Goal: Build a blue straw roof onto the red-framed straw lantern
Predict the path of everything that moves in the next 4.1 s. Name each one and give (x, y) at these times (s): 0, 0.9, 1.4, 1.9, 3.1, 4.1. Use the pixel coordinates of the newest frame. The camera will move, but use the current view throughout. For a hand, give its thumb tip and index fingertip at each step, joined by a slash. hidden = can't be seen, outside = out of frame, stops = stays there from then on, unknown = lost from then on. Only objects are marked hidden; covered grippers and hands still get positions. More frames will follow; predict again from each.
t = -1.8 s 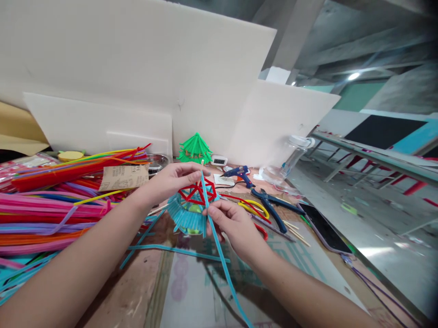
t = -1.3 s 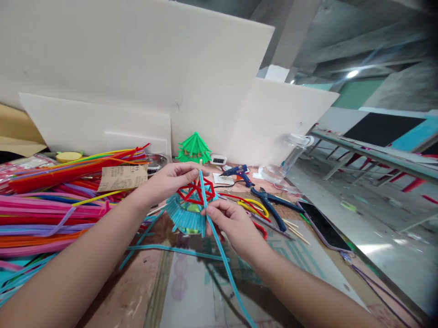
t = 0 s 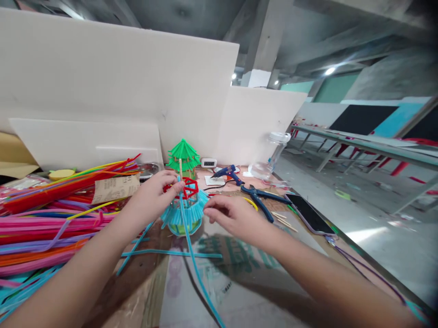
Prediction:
long light-blue fuzzy straw: (192, 256) (167, 230) (167, 229) (167, 230) stops
dark blue hot glue gun: (225, 171) (227, 167) (223, 170) (212, 178) (207, 178) (202, 175)
left hand: (187, 183)/(180, 196) (180, 178)/(177, 183) (182, 176)/(179, 177) (181, 177)/(179, 180) stops
right hand: (204, 210)/(205, 216) (228, 172)/(230, 173) (212, 179)/(213, 180) (205, 191)/(213, 190) stops

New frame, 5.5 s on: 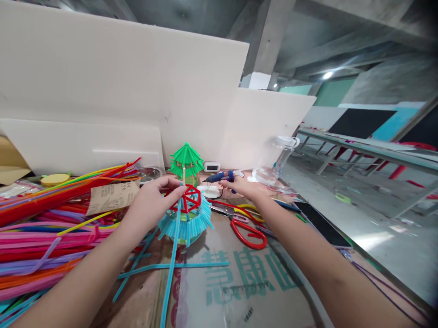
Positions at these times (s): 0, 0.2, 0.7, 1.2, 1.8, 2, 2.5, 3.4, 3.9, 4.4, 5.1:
long light-blue fuzzy straw: (173, 257) (172, 255) (170, 258) (163, 252) (182, 254) (212, 262) (211, 253) (210, 250) (209, 248) (211, 250) (212, 253)
left hand: (188, 188)/(184, 189) (184, 185)/(179, 186) (177, 190)/(170, 195) (172, 194)/(169, 199) (173, 180)/(163, 191) (188, 187)/(178, 197) (184, 185)/(179, 186) (188, 189)/(190, 191) (187, 189)/(188, 193) stops
right hand: (220, 183)/(225, 187) (223, 189)/(227, 189) (229, 181)/(230, 176) (178, 176)/(179, 172) (213, 179)/(210, 188) (188, 223)/(186, 231) (198, 203)/(202, 212) (193, 206)/(197, 216) (193, 201)/(194, 210) (193, 200)/(194, 209) (197, 212)/(198, 220)

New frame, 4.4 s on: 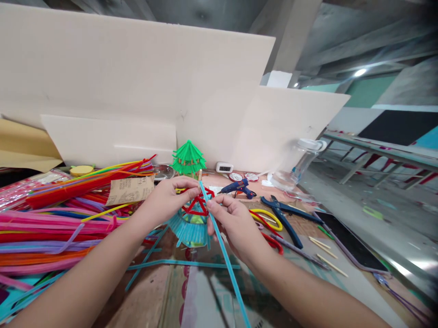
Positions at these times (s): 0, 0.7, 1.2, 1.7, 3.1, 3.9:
left hand: (202, 189)/(201, 193) (200, 188)/(200, 191) (200, 189)/(202, 188) (200, 187)/(200, 187) (202, 184)/(199, 182) (201, 182)/(202, 181)
right hand: (208, 200)/(208, 210) (212, 213)/(211, 222) (205, 214)/(206, 226) stops

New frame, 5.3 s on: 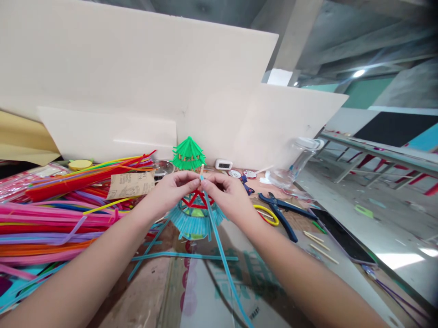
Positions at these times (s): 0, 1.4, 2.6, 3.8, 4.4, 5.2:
left hand: (206, 182)/(204, 183) (195, 172)/(203, 162) (196, 173)/(202, 163) (196, 173)/(204, 165) (189, 168)/(192, 157) (197, 179)/(199, 179)
right hand: (202, 182)/(201, 191) (198, 182)/(196, 192) (197, 181)/(196, 192) (197, 182)/(195, 191) (211, 177)/(211, 182) (199, 181)/(197, 187)

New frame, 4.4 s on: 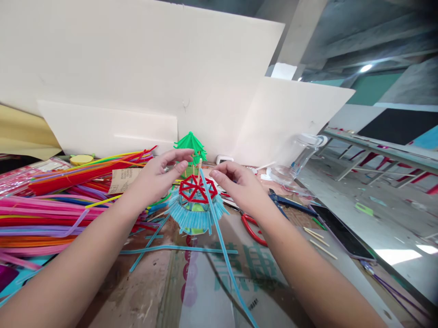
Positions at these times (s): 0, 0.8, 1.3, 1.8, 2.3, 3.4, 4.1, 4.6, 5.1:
long light-blue fuzzy straw: (224, 249) (222, 239) (217, 241) (215, 248) (215, 248) (215, 248) (215, 248) (209, 248) (203, 250)
dark blue hot glue gun: (243, 178) (243, 178) (243, 178) (243, 178) (243, 178) (234, 178) (252, 165) (255, 180) (248, 194)
left hand: (190, 163)/(193, 152) (198, 174)/(200, 174) (198, 174)/(199, 175) (195, 178)/(199, 171) (197, 202)/(201, 177) (198, 194)/(202, 176) (202, 185)/(199, 182) (209, 182)/(202, 189) (206, 180)/(200, 191)
right hand: (212, 172)/(212, 178) (200, 176)/(199, 183) (199, 176)/(198, 184) (208, 172)/(204, 178) (236, 164)/(232, 171) (238, 185)/(238, 177) (247, 174)/(246, 175) (247, 194)/(243, 192) (240, 204)/(237, 202)

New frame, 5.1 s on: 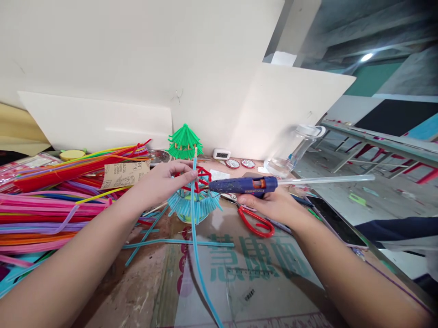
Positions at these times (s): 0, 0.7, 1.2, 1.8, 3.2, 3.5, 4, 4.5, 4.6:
long light-blue fuzzy straw: (195, 243) (200, 221) (199, 226) (192, 238) (191, 240) (191, 240) (191, 238) (198, 237) (198, 236)
dark blue hot glue gun: (244, 186) (238, 190) (237, 190) (243, 189) (245, 187) (242, 189) (255, 175) (245, 163) (237, 164)
right hand: (236, 196)/(232, 194) (233, 201)/(239, 199) (232, 201)/(239, 200) (234, 199)/(244, 199) (234, 197)/(244, 198) (234, 201)/(240, 198) (246, 185)/(244, 190) (243, 167)/(243, 171) (237, 169)/(240, 171)

